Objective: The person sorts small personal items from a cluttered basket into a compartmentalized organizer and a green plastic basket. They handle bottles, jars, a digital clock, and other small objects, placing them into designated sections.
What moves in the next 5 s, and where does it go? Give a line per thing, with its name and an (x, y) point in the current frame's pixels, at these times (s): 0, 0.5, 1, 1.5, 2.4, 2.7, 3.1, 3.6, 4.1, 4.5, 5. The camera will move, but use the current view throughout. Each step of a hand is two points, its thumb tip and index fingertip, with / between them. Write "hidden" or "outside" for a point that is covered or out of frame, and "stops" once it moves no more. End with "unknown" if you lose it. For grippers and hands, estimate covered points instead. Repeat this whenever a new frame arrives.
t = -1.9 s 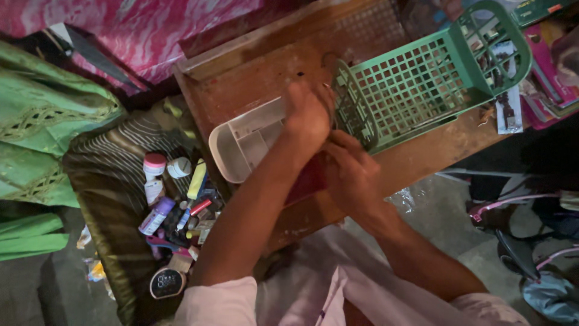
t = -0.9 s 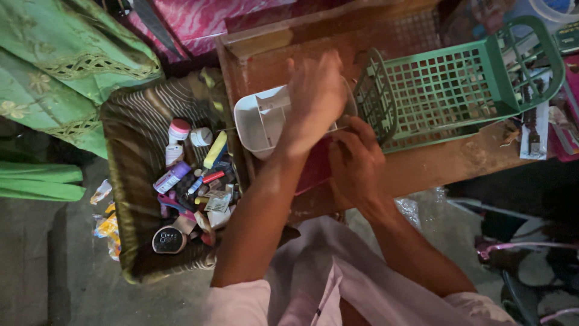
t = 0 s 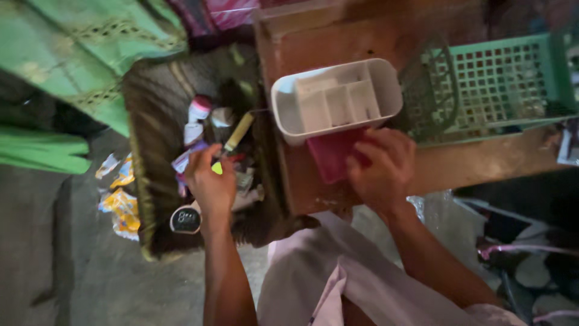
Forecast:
left hand: (225, 157)/(219, 147) (305, 143)/(312, 134) (326, 130)/(327, 113) (391, 124)/(377, 103) (381, 122)/(363, 118) (376, 128)/(379, 112) (391, 122)/(390, 111) (425, 83)/(406, 94) (348, 69)/(348, 99) (217, 168)/(225, 182) (224, 171)/(213, 167)
right hand: (352, 154)/(359, 146) (328, 188)/(329, 180) (331, 175)/(339, 162) (363, 139)/(363, 122) (379, 147)/(384, 139) (392, 121)/(395, 104) (399, 118)/(397, 100) (395, 135)/(399, 121) (343, 154)/(363, 117) (241, 204)/(236, 189) (249, 211)/(239, 190)

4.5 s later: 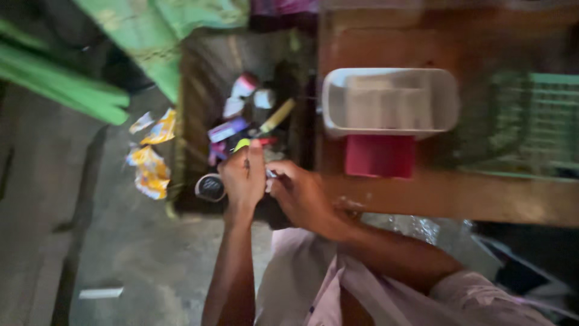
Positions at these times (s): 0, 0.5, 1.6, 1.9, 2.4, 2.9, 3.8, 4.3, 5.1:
left hand: (255, 143)/(258, 160) (260, 148)/(248, 143) (384, 126)/(393, 117) (465, 156)/(471, 143) (507, 163)/(503, 150) (505, 174)/(503, 166) (262, 267)/(253, 248) (253, 260)/(247, 245) (212, 195)/(212, 184)
right hand: (271, 183)/(269, 167) (278, 192)/(273, 169) (389, 178)/(399, 164) (507, 182)/(513, 187) (565, 183)/outside (568, 193)/outside (304, 251)/(302, 237) (283, 251)/(278, 238) (250, 215)/(251, 204)

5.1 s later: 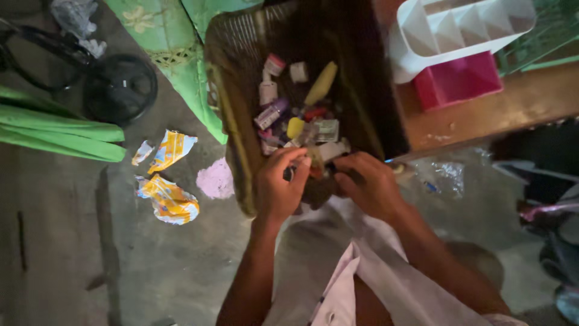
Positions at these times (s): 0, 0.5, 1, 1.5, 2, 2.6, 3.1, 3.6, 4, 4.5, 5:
purple bottle: (271, 113) (271, 113) (271, 113) (276, 105) (270, 104) (314, 100) (381, 79) outside (420, 9) (418, 23) (416, 15)
left hand: (307, 159)/(302, 149) (268, 142)/(263, 133) (277, 165)/(265, 148) (266, 110)/(266, 100) (268, 117)/(261, 99) (318, 116)/(304, 90) (389, 90)/(380, 56) (460, 37)/outside (448, 43)/outside (441, 49)/outside (439, 52)/outside
right hand: (340, 177)/(341, 164) (318, 152)/(322, 138) (298, 163)/(311, 152) (310, 133)/(311, 124) (302, 131)/(305, 126) (312, 108)/(316, 77) (398, 78)/(412, 36) outside (431, 7)/outside (431, 25)/outside (427, 11)/outside

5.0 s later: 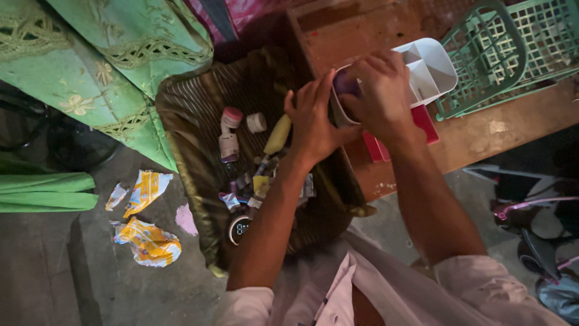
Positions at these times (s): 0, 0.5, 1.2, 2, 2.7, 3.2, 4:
white charger plug: hidden hidden hidden hidden hidden (278, 195) (267, 165)
pink and blue brush: hidden hidden hidden hidden (230, 174) (219, 161) (219, 161)
left hand: (364, 131)/(330, 72) (354, 132)/(317, 75) (221, 149)/(215, 138) (232, 200)/(236, 195) (213, 170)/(216, 162) (253, 210)/(247, 184) (234, 206)/(229, 183)
right hand: (347, 98)/(349, 80) (349, 95)/(351, 71) (254, 186)/(242, 173) (256, 184)/(253, 169) (276, 196)/(276, 183) (277, 163)/(280, 152) (260, 175)/(275, 159)

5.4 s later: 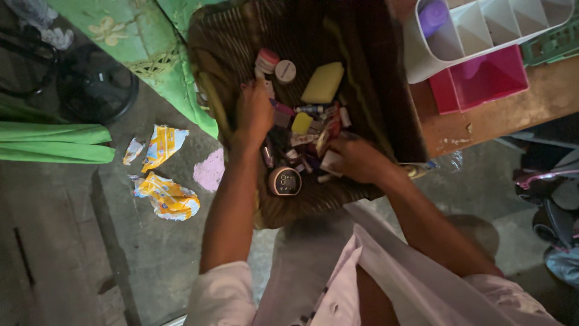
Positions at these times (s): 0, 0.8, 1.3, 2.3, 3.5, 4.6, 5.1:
spray bottle with white cap: (266, 88) (289, 81) (471, 72) (482, 16) (451, 40) stops
blue and white inhaler tube: hidden hidden hidden hidden hidden (326, 107) (365, 113)
left hand: (268, 95)/(264, 81) (304, 93)/(281, 79) (412, 52)/(426, 6) (448, 73)/outside (309, 70)/(319, 38) (324, 118)/(321, 103) (369, 122)/(369, 103)
right hand: (332, 166)/(324, 150) (332, 130)/(332, 107) (446, 86)/(471, 60) (474, 20)/outside (420, 66)/(419, 59) (335, 126)/(339, 94) (383, 107)/(390, 93)

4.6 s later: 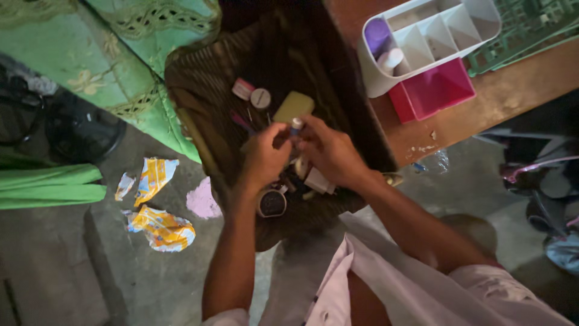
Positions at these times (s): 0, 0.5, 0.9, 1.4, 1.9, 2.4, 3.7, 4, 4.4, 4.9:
blue and white inhaler tube: (296, 128) (331, 131) (355, 67) (370, 80) (389, 49) (379, 56) stops
left hand: (293, 140)/(289, 127) (332, 142)/(328, 125) (363, 69)/(351, 51) (393, 79)/(395, 46) (404, 46)/(414, 16) (389, 67)/(405, 37) (271, 152)/(275, 139) (268, 142)/(268, 133) (282, 138)/(275, 125) (306, 151)/(295, 121)
right hand: (303, 148)/(303, 118) (342, 127)/(347, 113) (399, 101)/(400, 89) (385, 97)/(393, 65) (423, 64)/(432, 44) (422, 60)/(433, 45) (307, 143)/(306, 127) (310, 135)/(311, 131) (304, 130)/(304, 127) (307, 129)/(299, 123)

